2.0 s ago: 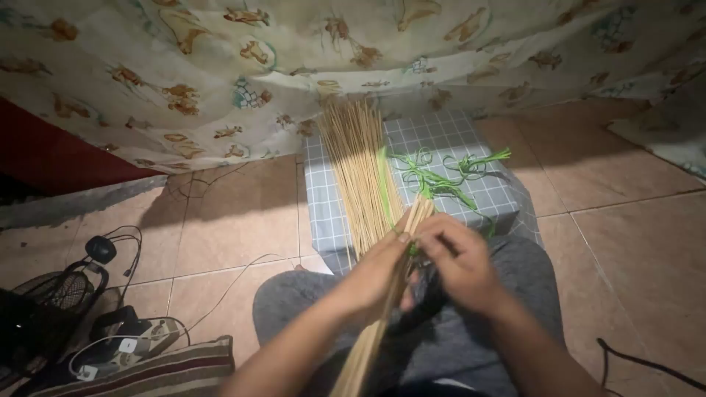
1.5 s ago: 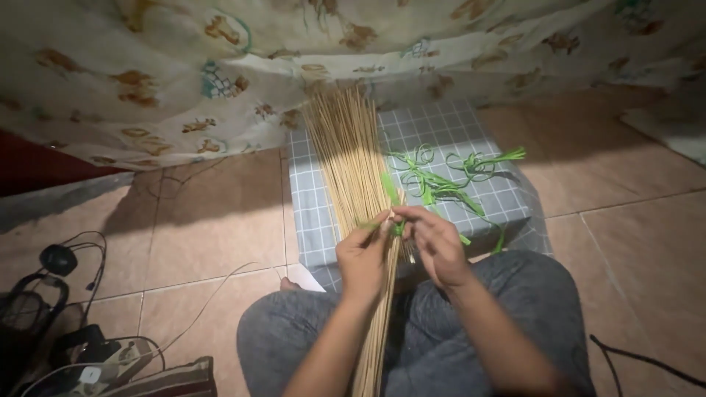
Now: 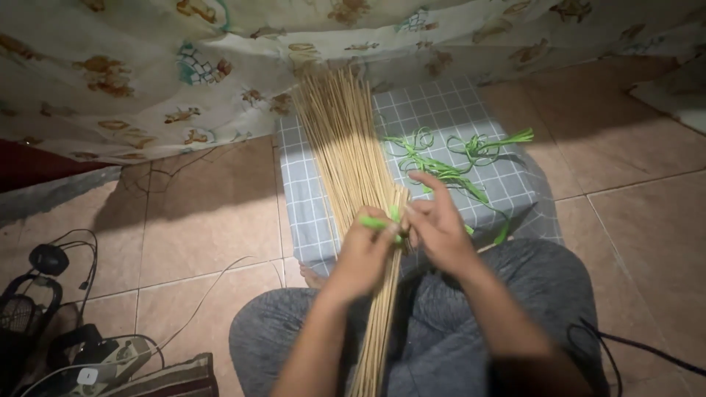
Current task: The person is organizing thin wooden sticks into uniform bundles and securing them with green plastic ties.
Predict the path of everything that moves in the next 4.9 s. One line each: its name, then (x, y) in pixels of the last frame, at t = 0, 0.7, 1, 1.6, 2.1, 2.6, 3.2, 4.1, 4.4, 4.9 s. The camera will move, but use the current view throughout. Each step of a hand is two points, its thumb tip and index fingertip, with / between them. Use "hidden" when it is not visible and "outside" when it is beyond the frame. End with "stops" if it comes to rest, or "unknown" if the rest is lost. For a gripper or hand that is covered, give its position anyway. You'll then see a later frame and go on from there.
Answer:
bundle of thin wooden sticks: (382, 309) (378, 306) (369, 303) (401, 292) (370, 160) (558, 126) (517, 114) (463, 141) (468, 136) (468, 136)
green plastic tie: (392, 221) (394, 229) (383, 230) (450, 193) (446, 329) (566, 278) hidden hidden hidden (498, 194)
left hand: (393, 227)/(400, 235) (386, 217)/(388, 224) (358, 210)/(356, 218) (357, 231)/(342, 188) (377, 233)/(367, 196) (356, 222)/(348, 203) (350, 215)/(336, 204) (348, 204)/(333, 204) (346, 202)/(332, 201) (342, 202)/(330, 195)
right hand: (409, 209)/(414, 174) (414, 226)/(412, 248) (424, 238)/(433, 261) (446, 207)/(430, 201) (401, 279)/(396, 246) (565, 230)/(579, 191) (530, 171)/(538, 154) (484, 177)/(491, 170) (496, 171)/(505, 158) (363, 235)/(360, 200)

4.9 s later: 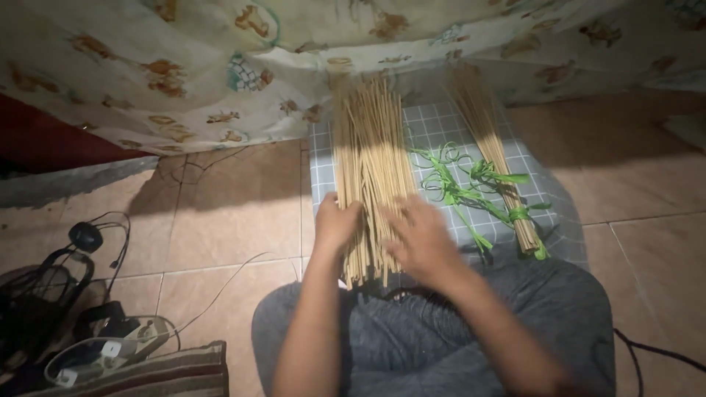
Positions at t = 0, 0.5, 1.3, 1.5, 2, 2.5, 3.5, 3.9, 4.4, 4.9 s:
bundle of thin wooden sticks: (346, 182) (353, 184) (320, 162) (343, 136) (409, 107) (410, 106) (284, 108) (330, 111) (317, 128) (312, 135)
left hand: (363, 209)/(351, 202) (366, 213)/(355, 201) (347, 208)/(348, 196) (364, 206)/(365, 187) (399, 220)/(379, 196) (390, 221)/(366, 196) (340, 178)/(343, 189) (346, 189)/(351, 191) (364, 197)/(374, 202) (369, 200)/(378, 200)
right hand: (381, 242)/(380, 208) (377, 248)/(375, 223) (381, 228)/(380, 206) (392, 200)/(400, 163) (365, 171)/(362, 178) (352, 193)/(364, 163) (400, 210)/(407, 195) (392, 225)/(402, 214) (414, 237)/(416, 207) (390, 244)/(378, 216)

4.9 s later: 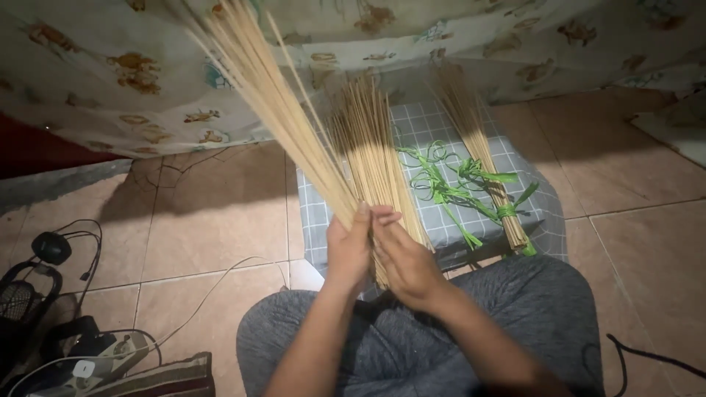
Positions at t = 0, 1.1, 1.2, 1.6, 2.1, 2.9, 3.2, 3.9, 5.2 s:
bundle of thin wooden sticks: (300, 138) (294, 121) (298, 121) (302, 129) (317, 110) (304, 155) (289, 135) (330, 110) (310, 107)
left hand: (361, 204)/(369, 203) (353, 190)/(357, 194) (356, 190)/(359, 193) (363, 192)/(370, 189) (335, 183)/(339, 184) (358, 203)/(359, 197) (358, 192)/(356, 194) (368, 184)/(358, 189) (358, 176)/(360, 187)
right hand: (383, 248)/(370, 219) (407, 237)/(400, 210) (404, 238)/(398, 211) (385, 237)/(382, 218) (388, 242)/(393, 227) (383, 241)/(375, 231) (381, 243)/(374, 237) (458, 140)/(458, 129) (479, 113)/(462, 99)

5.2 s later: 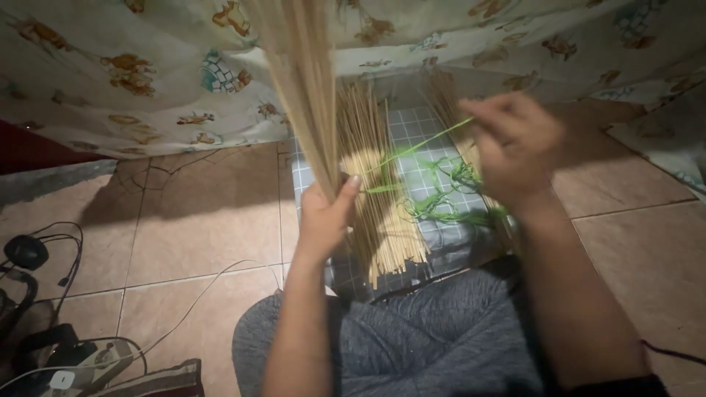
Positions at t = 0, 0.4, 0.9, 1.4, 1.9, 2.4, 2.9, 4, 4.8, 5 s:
bundle of thin wooden sticks: (311, 110) (293, 115) (353, 118) (331, 116) (341, 122) (295, 116) (299, 129) (251, 229) (271, 164) (284, 160)
green plastic tie: (386, 171) (363, 171) (376, 203) (372, 201) (385, 198) (413, 198) (330, 218) (356, 229) (419, 185) (411, 191)
green plastic tie: hidden (572, 146) (603, 212) (630, 270) (602, 257) stops
left hand: (357, 179)/(359, 189) (336, 195)/(331, 199) (348, 208)/(342, 215) (351, 204)/(347, 213) (365, 205)/(363, 204) (348, 192)/(347, 198) (385, 202)/(400, 215) (371, 259)/(372, 249) (329, 208)/(336, 217) (341, 212)/(348, 220)
right hand: (474, 120)/(458, 106) (642, 121)/(639, 100) unknown

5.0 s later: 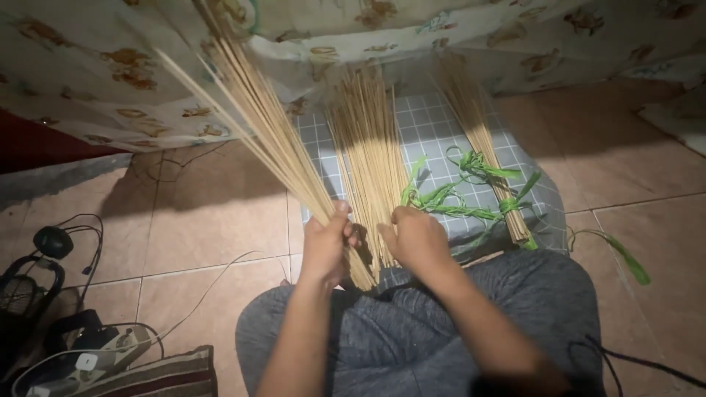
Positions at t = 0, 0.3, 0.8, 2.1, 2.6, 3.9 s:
bundle of thin wooden sticks: (281, 149) (300, 145) (303, 142) (304, 157) (294, 156) (331, 145)
green plastic tie: (415, 179) (414, 178) (419, 198) (377, 186) (469, 169) (413, 177)
single thin wooden stick: hidden hidden hidden (468, 175) (468, 175) (402, 237)
left hand: (341, 201)/(349, 210) (354, 203)/(363, 212) (358, 207)/(367, 208) (372, 215)/(365, 208) (352, 215)/(353, 215) (381, 214)/(385, 213)
right hand: (384, 227)/(398, 223) (389, 224)/(399, 223) (404, 233)/(401, 226) (377, 234)/(373, 232) (503, 196)/(478, 211) (402, 242)/(391, 229)

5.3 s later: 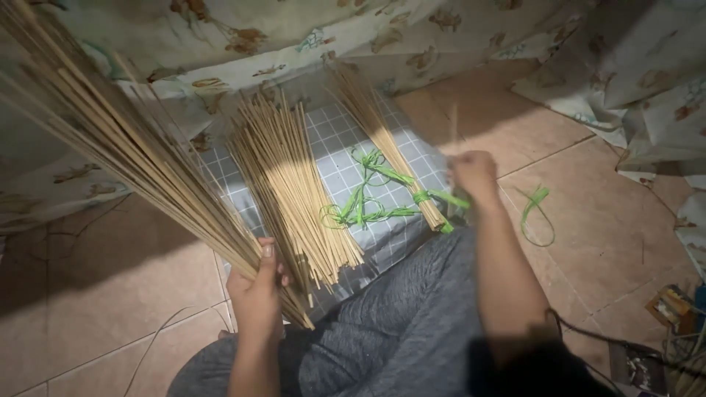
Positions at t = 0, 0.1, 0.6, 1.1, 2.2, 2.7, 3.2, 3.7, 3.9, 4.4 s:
bundle of thin wooden sticks: (154, 171) (150, 171) (138, 170) (145, 192) outside (117, 216) (92, 190) (155, 168) (202, 144) (225, 144)
green plastic tie: (452, 200) (452, 192) (452, 152) (402, 130) (416, 143) (279, 234) (315, 199) (311, 201) (308, 203) (305, 149)
single thin wooden stick: (455, 154) (473, 146) (298, 105) (317, 226) hidden hidden hidden hidden hidden hidden
left hand: (268, 250)/(272, 243) (267, 249)/(271, 243) (247, 249)/(255, 247) (207, 266)/(216, 255) (128, 278)/(145, 261) (232, 250)/(237, 234) (221, 234)/(222, 230) (224, 228)/(230, 230) (242, 224)/(238, 221) (287, 249)/(281, 238)
right hand: (454, 164)/(451, 168) (471, 161)/(468, 158) (454, 206)/(446, 188) (424, 190)/(406, 165) (406, 197)/(397, 180) (280, 289)/(273, 284) (315, 250)/(306, 243) (309, 252)/(303, 246) (312, 251)/(306, 247) (271, 239)/(281, 198)

